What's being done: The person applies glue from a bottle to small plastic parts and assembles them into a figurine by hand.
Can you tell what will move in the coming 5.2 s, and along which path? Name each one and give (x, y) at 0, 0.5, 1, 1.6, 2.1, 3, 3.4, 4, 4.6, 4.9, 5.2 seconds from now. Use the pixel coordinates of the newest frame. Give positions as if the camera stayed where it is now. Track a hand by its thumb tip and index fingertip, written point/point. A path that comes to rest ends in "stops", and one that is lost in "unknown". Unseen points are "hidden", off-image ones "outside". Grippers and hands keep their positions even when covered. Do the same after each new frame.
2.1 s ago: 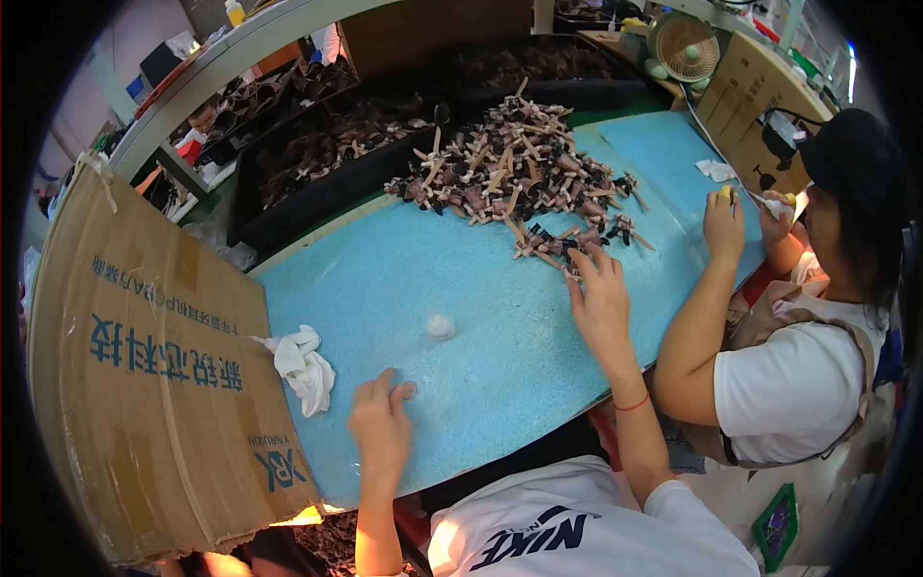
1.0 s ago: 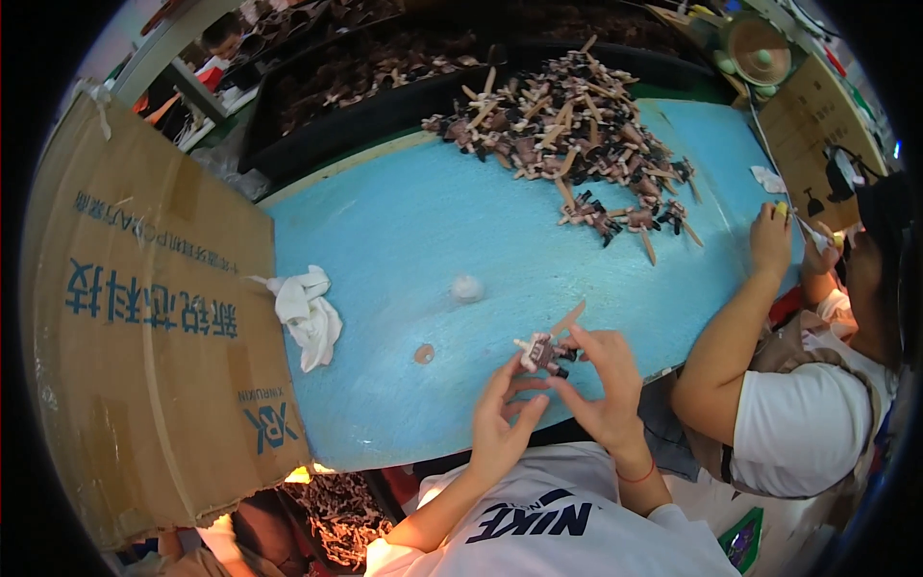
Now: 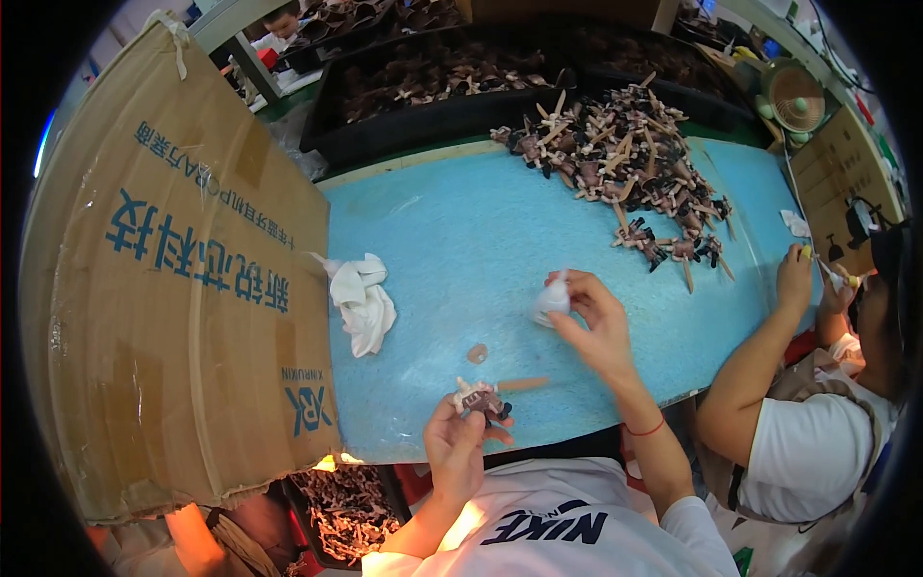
brown plastic figurine with sword: (483, 402) (504, 393) (515, 400) (515, 404) (520, 406) (520, 409) (521, 409) (517, 413) stops
translucent white glue bottle: (552, 301) (632, 356) (642, 410) (627, 434) (627, 436) (625, 439) (625, 439) (632, 435) (629, 440) stops
left hand: (474, 419)/(481, 394) (503, 409)/(504, 390) (519, 412)/(509, 393) (515, 416)/(502, 397) (519, 419)/(506, 399) (520, 420)/(507, 402) (520, 420)/(507, 402) (521, 422)/(506, 404) stops
right hand: (548, 319)/(558, 290) (631, 358)/(631, 345) (650, 425)/(649, 391) (615, 448)/(640, 412) (614, 453)/(639, 416) (614, 458)/(637, 419) (613, 459)/(639, 419) (618, 454)/(643, 415) (602, 463)/(636, 421) stops

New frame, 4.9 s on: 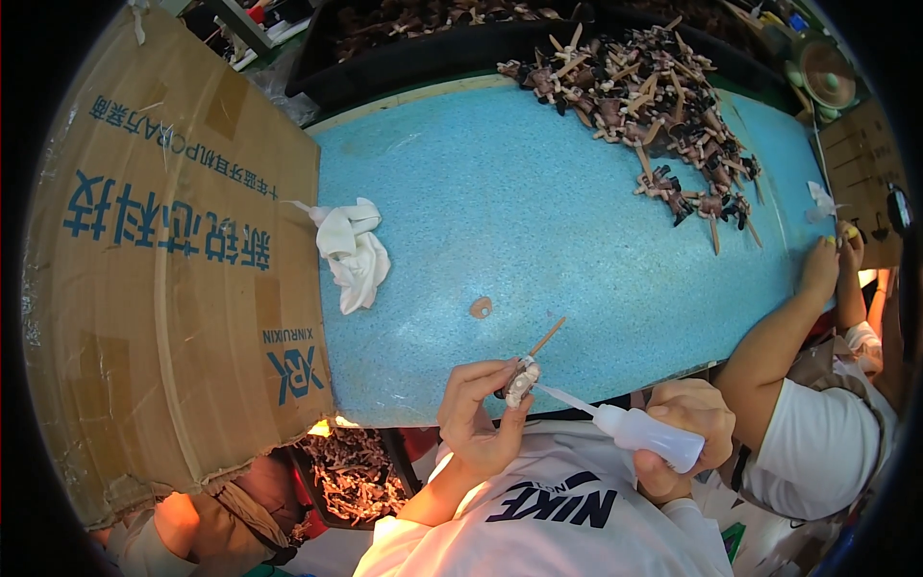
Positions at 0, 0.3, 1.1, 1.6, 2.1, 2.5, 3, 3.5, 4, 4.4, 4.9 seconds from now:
brown plastic figurine with sword: (519, 382) (518, 382) (520, 384) (526, 383) (524, 385) (525, 384) (521, 385) (478, 361) (423, 351) (416, 355) (415, 353)
translucent white glue bottle: (652, 436) (650, 433) (662, 432) (648, 443) (657, 441) (650, 435) (650, 433) (671, 331) (602, 274) (575, 242) (566, 242)
left hand: (524, 396)/(507, 374) (523, 395)/(506, 375) (527, 398)/(510, 377) (532, 398)/(514, 374) (530, 400)/(513, 377) (527, 401)/(512, 380) (528, 402)/(512, 380) (477, 383)/(471, 355) (415, 368)/(419, 336) (410, 373)/(413, 342) (410, 372)/(411, 347)
right hand: (612, 455)/(657, 413) (614, 451)/(654, 407) (630, 450)/(668, 407) (616, 468)/(656, 418) (629, 467)/(662, 419) (629, 457)/(659, 408) (624, 462)/(649, 418) (677, 340)/(669, 316) (600, 294)/(613, 270) (566, 259)/(579, 213) (526, 320)/(519, 305)

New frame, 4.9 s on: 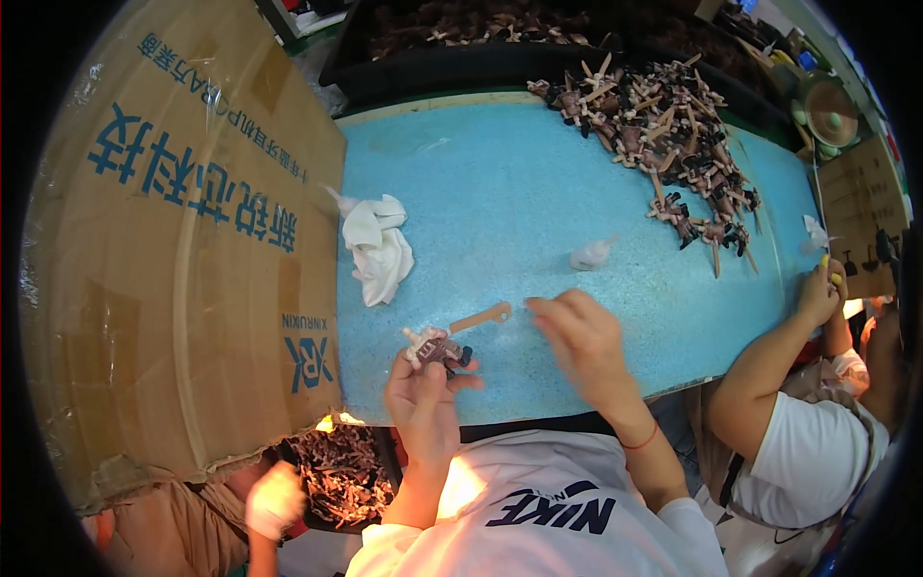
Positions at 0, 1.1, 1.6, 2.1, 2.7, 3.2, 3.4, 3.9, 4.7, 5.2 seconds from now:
brown plastic figurine with sword: (438, 351) (523, 367) (528, 371) (533, 369) (541, 367) (551, 376) (554, 377) (561, 383) (564, 375) (547, 348)
small tan oval plastic piece: (502, 312) (559, 381) (552, 379) (552, 375) (558, 378) (565, 392) (568, 394) (574, 400) (578, 392) (532, 355)
left hand: (433, 368)/(434, 344) (511, 379)/(509, 361) (508, 379)/(509, 366) (516, 374)/(515, 361) (520, 383)/(524, 352) (542, 406)/(536, 356) (548, 406)/(542, 355) (560, 409)/(552, 360) (554, 405)/(561, 358) (514, 361)/(547, 332)
right hand: (544, 326)/(540, 312) (571, 382)/(562, 356) (562, 379)/(564, 365) (560, 376)/(563, 365) (568, 377)/(570, 369) (575, 387)/(577, 373) (579, 392)/(584, 371) (580, 399)/(584, 334) (581, 395)/(584, 323) (575, 389)/(588, 332)

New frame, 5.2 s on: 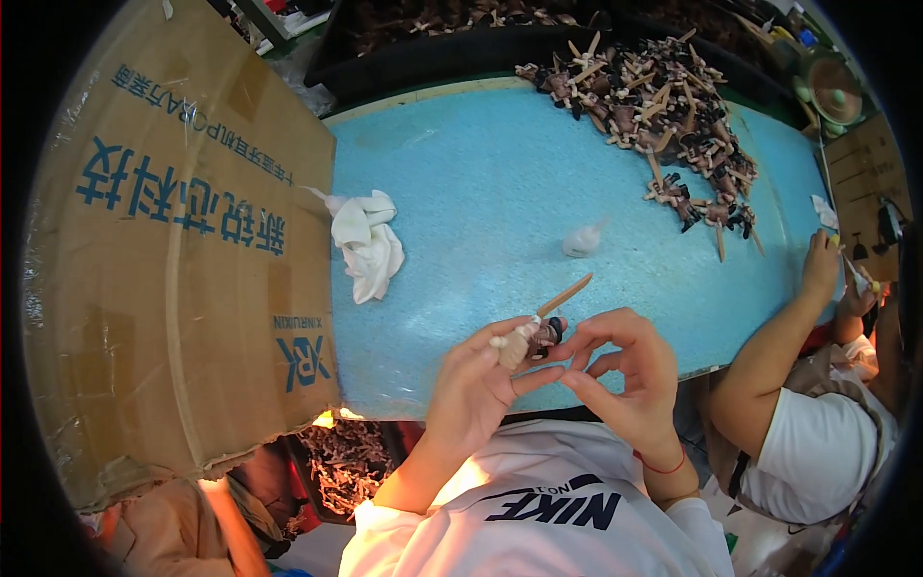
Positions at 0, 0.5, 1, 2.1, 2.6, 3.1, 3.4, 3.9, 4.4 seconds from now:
brown plastic figurine with sword: (532, 340) (532, 349) (541, 360) (555, 383) (559, 387) (561, 382) (564, 381) (554, 393) (546, 396)
small tan oval plastic piece: (512, 349) (512, 349) (521, 359) (551, 405) (561, 405) (560, 411) (559, 414) (558, 420) (526, 411)
left hand: (497, 355)/(533, 323) (481, 345)/(535, 330) (489, 349)/(540, 347) (566, 405)/(555, 346) (559, 408)/(561, 354) (548, 411)/(563, 355) (555, 408)/(568, 359) (543, 419)/(562, 366) (540, 417)/(560, 370)
right hand: (563, 383)/(574, 324) (558, 375)/(560, 339) (561, 388)/(567, 347) (574, 411)/(591, 323) (575, 404)/(582, 333) (583, 406)/(585, 358) (583, 406)/(590, 357) (572, 424)/(595, 352) (582, 425)/(661, 325)

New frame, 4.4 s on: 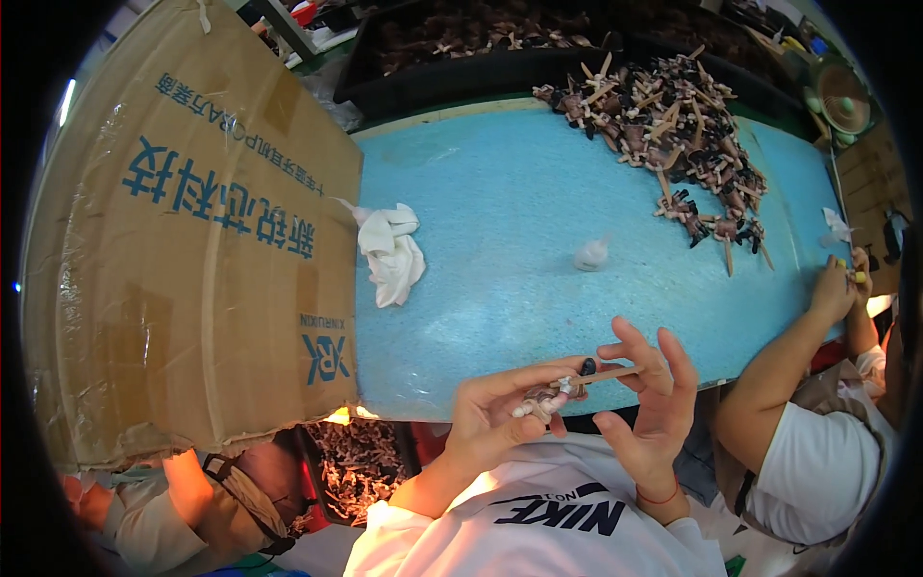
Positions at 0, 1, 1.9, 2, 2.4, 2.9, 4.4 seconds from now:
brown plastic figurine with sword: (549, 397) (555, 401) (566, 394) (566, 394) (567, 393) (564, 387) (560, 379)
small tan oval plastic piece: (531, 410) (534, 405) hidden hidden hidden (542, 389) (534, 377)
left hand: (542, 414)/(565, 374) (530, 409)/(581, 381) (547, 407)/(584, 373) (545, 408)/(584, 372) (543, 409)/(583, 373) (545, 396)/(579, 369) (512, 373)/(574, 362)
right hand: (585, 427)/(660, 331) (569, 415)/(582, 380) (572, 409)/(588, 369) (571, 410)/(587, 370) (569, 410)/(586, 371) (570, 405)/(583, 359) (593, 401)/(623, 339)

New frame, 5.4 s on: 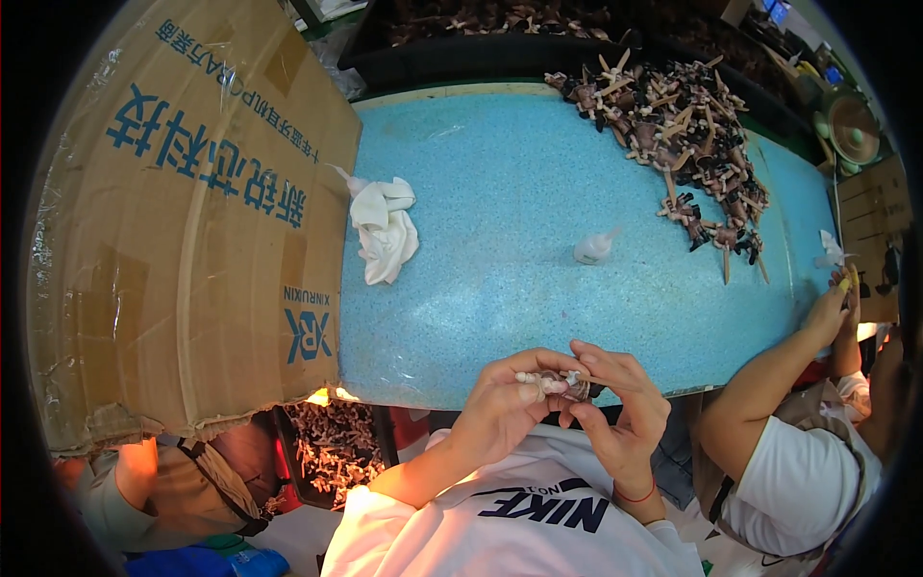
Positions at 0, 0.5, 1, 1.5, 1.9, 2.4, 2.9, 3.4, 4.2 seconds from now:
brown plastic figurine with sword: (562, 385) (564, 383) (562, 371) (564, 356) (567, 362) (556, 373) (558, 368) (550, 365) (479, 117)
small tan oval plastic piece: (541, 385) (541, 382) (531, 362) (538, 348) (552, 370) (563, 397) (567, 388) (523, 361) hidden
left hand: (538, 390)/(576, 368) (528, 385)/(574, 367) (512, 351)/(574, 356) (511, 331)/(579, 333) (558, 389)/(577, 344) (562, 409)/(561, 352) (561, 402)/(559, 348) (495, 367)/(554, 366) (442, 106)/(477, 107)
right hand: (565, 410)/(584, 364) (568, 406)/(588, 362) (571, 409)/(596, 359) (587, 405)/(609, 350) (603, 398)/(620, 348) (596, 400)/(610, 349) (588, 394)/(599, 342) (594, 388)/(603, 342) (629, 382)/(636, 348)

